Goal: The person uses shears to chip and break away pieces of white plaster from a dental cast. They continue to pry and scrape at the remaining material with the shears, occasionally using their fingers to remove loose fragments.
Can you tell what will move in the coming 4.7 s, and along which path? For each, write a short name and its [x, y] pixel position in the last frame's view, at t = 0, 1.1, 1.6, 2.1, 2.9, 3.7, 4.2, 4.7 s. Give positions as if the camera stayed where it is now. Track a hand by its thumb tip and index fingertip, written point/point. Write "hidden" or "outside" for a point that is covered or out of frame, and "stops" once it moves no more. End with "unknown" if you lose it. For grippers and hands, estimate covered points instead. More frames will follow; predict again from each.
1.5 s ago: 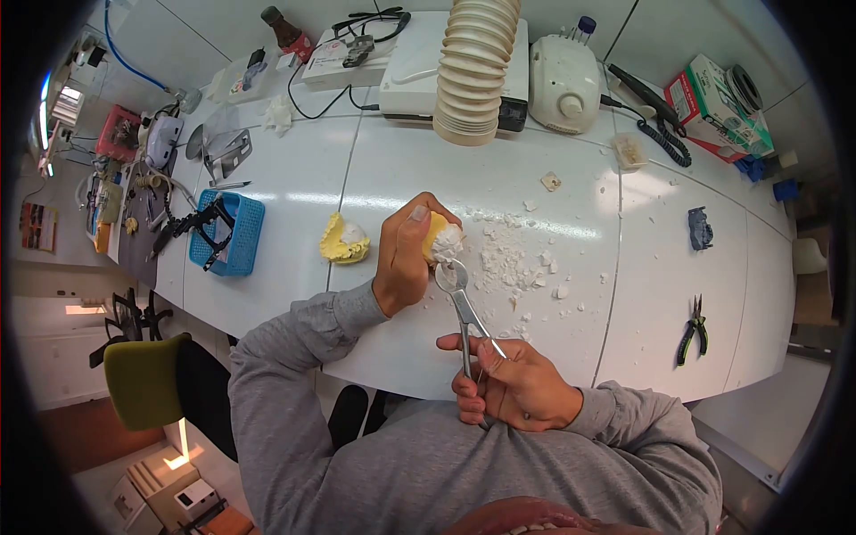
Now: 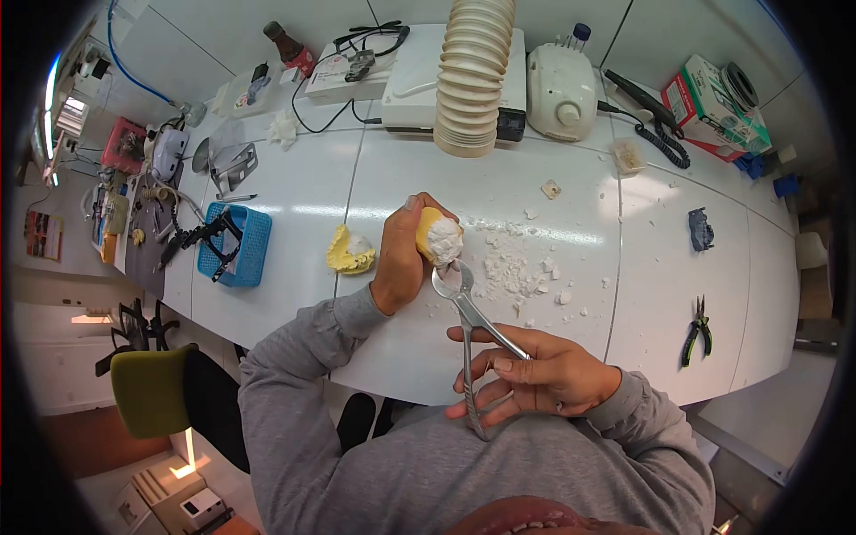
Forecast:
yellow dental cast with white plaster: [439, 237] [441, 246] [437, 245] [444, 255] [446, 260] [443, 253] [432, 231] [434, 229]
steel plaster shears: [472, 325] [477, 317] [476, 315] [476, 322] [472, 329] [471, 331] [492, 309] [474, 312]
left hand: [410, 198]/[446, 223] [422, 208]/[454, 232] [417, 211]/[452, 233] [423, 220]/[456, 246] [426, 226]/[457, 251] [419, 220]/[451, 243] [393, 190]/[438, 215] [390, 189]/[439, 215]
right hand: [498, 360]/[457, 340] [505, 345]/[459, 327] [503, 344]/[456, 326] [501, 338]/[450, 331] [475, 353]/[441, 354] [464, 355]/[447, 368] [500, 353]/[471, 318] [493, 347]/[459, 321]

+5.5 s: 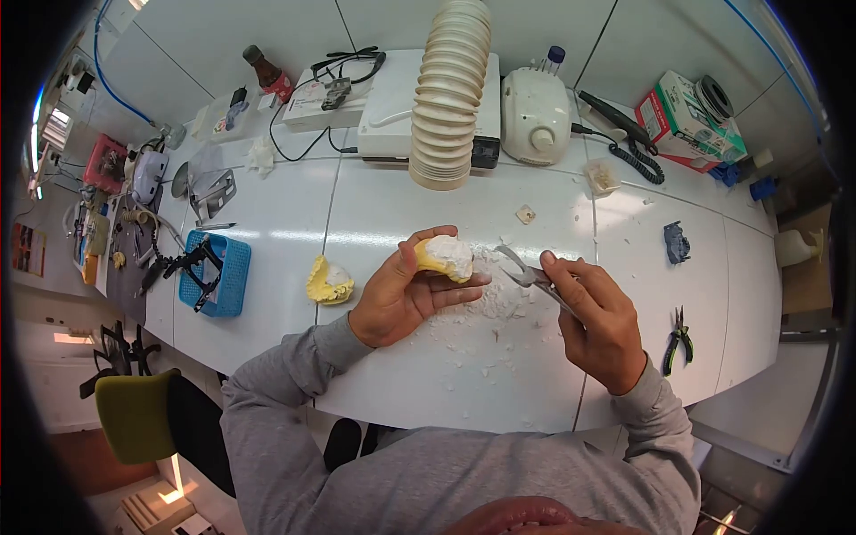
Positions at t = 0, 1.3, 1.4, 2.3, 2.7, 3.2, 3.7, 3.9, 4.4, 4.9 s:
yellow dental cast with white plaster: [444, 258] [448, 275] [447, 276] [442, 279] [440, 280] [442, 280] [447, 277] [451, 271] [447, 264] [444, 269]
steel plaster shears: [546, 285] [513, 282] [512, 283] [512, 290] [511, 294] [514, 300] [531, 286] [553, 280] [505, 330] [503, 333]
left hand: [405, 240]/[457, 231] [474, 305]/[460, 250] [474, 304]/[457, 252] [470, 302]/[454, 257] [468, 302]/[456, 260] [470, 301]/[458, 263] [472, 310]/[457, 248] [463, 300]/[458, 242] [454, 292]/[454, 232] [457, 304]/[457, 240]
right hand: [572, 304]/[545, 255] [547, 307]/[502, 276] [544, 308]/[501, 278] [550, 315]/[496, 281] [545, 318]/[496, 283] [545, 320]/[501, 285] [571, 317]/[525, 265] [566, 304]/[554, 247] [525, 355]/[495, 332] [524, 356]/[492, 337]

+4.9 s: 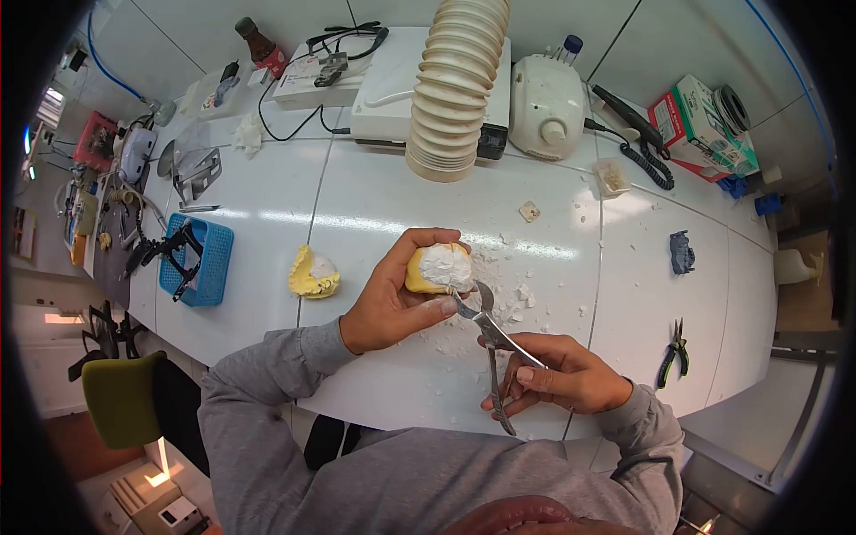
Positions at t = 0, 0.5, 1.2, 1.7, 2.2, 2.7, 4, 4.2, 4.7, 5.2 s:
yellow dental cast with white plaster: [439, 269] [439, 282] [441, 295] [442, 296] [442, 295] [443, 298] [442, 281] [442, 271] [447, 269] [441, 265]
steel plaster shears: [499, 341] [492, 361] [487, 366] [485, 367] [487, 366] [485, 366] [502, 360] [530, 345] [525, 337] [546, 313]
left hand: [451, 308]/[455, 236] [453, 344]/[460, 259] [450, 352]/[471, 280] [451, 358]/[472, 283] [452, 352]/[469, 278] [456, 351]/[469, 284] [460, 336]/[467, 260] [455, 311]/[459, 237] [456, 302]/[453, 243] [451, 296]/[452, 243]
right hand: [521, 369]/[486, 343] [514, 379]/[473, 359] [508, 385]/[471, 359] [508, 384]/[463, 365] [508, 381]/[463, 363] [509, 379]/[461, 364] [509, 382]/[481, 361] [541, 387]/[511, 343] [539, 362]/[520, 319] [540, 362]/[527, 323]

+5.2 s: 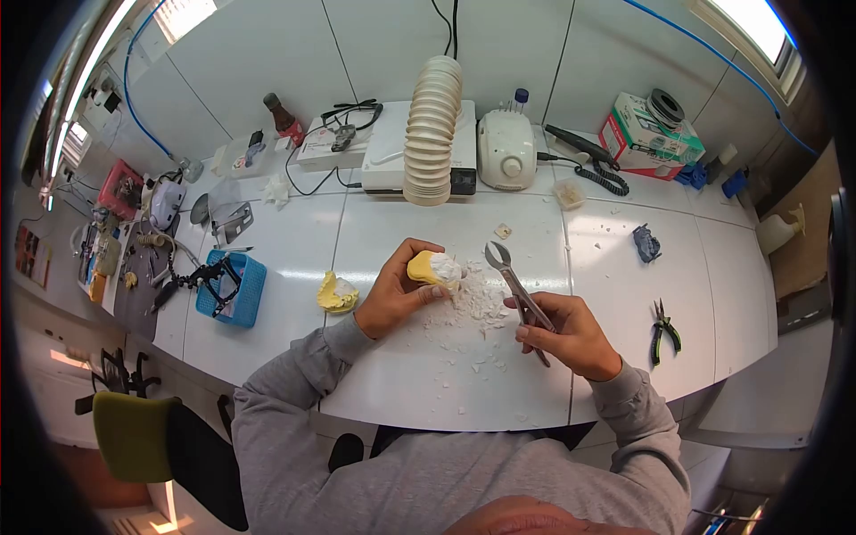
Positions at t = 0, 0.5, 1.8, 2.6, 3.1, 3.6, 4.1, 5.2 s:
steel plaster shears: [520, 294] [490, 321] [483, 328] [481, 337] [482, 342] [483, 343] [504, 314] [484, 338]
left hand: [444, 290]/[442, 253] [437, 265]/[442, 235] [442, 281]/[449, 249] [452, 316]/[448, 262] [454, 320]/[450, 268] [458, 318]/[451, 268] [453, 303]/[446, 259] [453, 315]/[446, 262]
right hand: [522, 333]/[508, 307] [505, 342]/[477, 333] [506, 339]/[470, 342] [502, 339]/[467, 354] [497, 346]/[472, 367] [491, 350]/[472, 374] [511, 323]/[485, 327] [496, 343]/[467, 354]

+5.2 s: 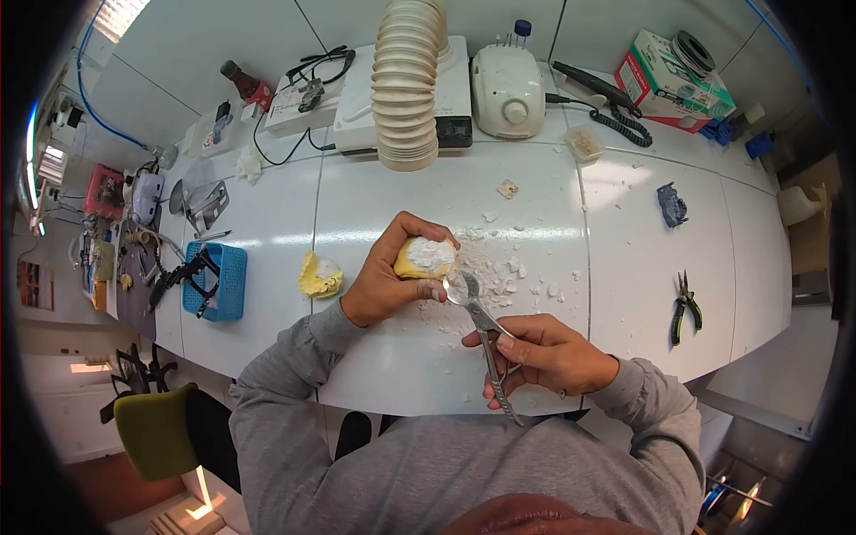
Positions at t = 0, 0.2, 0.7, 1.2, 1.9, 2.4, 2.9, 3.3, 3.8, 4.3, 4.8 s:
yellow dental cast with white plaster: [425, 258] [425, 262] [427, 269] [424, 265] [425, 260] [432, 257] [441, 259] [433, 263] [429, 274] [436, 272] [420, 261]
steel plaster shears: [487, 329] [487, 332] [488, 337] [495, 325] [501, 320] [505, 309] [506, 314] [513, 296] [511, 298] [496, 329] [491, 325]
left hand: [449, 305]/[438, 237] [448, 307]/[439, 244] [450, 313]/[442, 252] [450, 307]/[438, 247] [451, 303]/[438, 237] [453, 286]/[446, 231] [454, 290]/[444, 224] [449, 293]/[441, 229] [442, 300]/[432, 233] [450, 301]/[438, 241] [414, 283]/[417, 218]
right hand: [501, 338]/[468, 345] [500, 337]/[469, 350] [494, 341]/[474, 367] [504, 331]/[482, 351] [503, 331]/[475, 332] [513, 313]/[486, 316] [509, 327]/[484, 326] [521, 334]/[501, 283] [519, 331]/[496, 305] [518, 356]/[475, 327] [519, 346]/[472, 324]

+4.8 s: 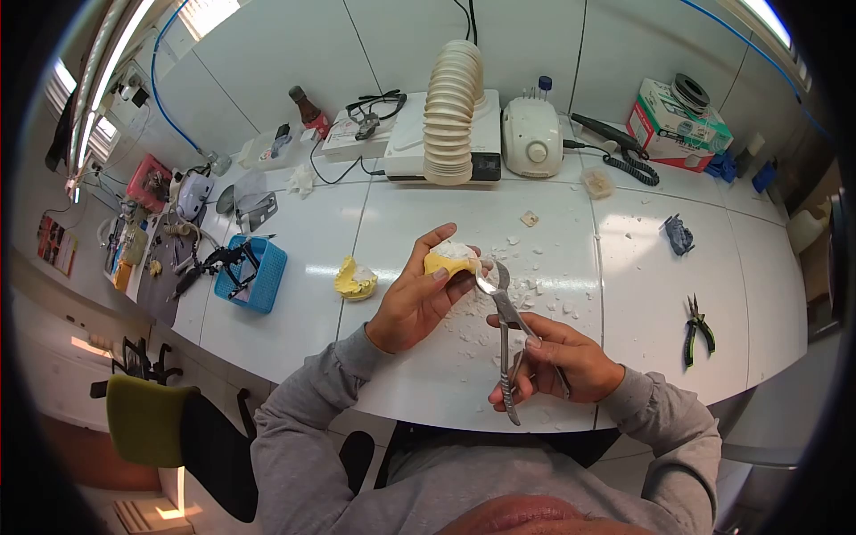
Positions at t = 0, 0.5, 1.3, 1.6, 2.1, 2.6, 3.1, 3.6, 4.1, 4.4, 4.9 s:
yellow dental cast with white plaster: [451, 259] [460, 280] [460, 283] [461, 287] [459, 286] [460, 297] [464, 276] [459, 273] stops
steel plaster shears: [510, 320] [493, 346] [492, 346] [491, 349] [491, 347] [487, 359] [486, 332] [480, 330] stops
left hand: [444, 272]/[451, 227] [487, 322]/[467, 247] [483, 323]/[473, 251] [482, 328]/[475, 254] [477, 326]/[473, 254] [481, 335]/[476, 269] [487, 309]/[477, 248] [480, 308]/[475, 243] [482, 306]/[474, 245] [479, 306]/[472, 247] [476, 302]/[467, 247]
right hand: [534, 335]/[492, 323] [526, 359]/[478, 354] [522, 356]/[476, 354] [521, 356]/[472, 357] [522, 351]/[472, 354] [512, 361]/[464, 376] [502, 339]/[461, 366] [500, 335]/[448, 371] [498, 332]/[455, 376] [494, 332]/[463, 380] [484, 333]/[466, 382]

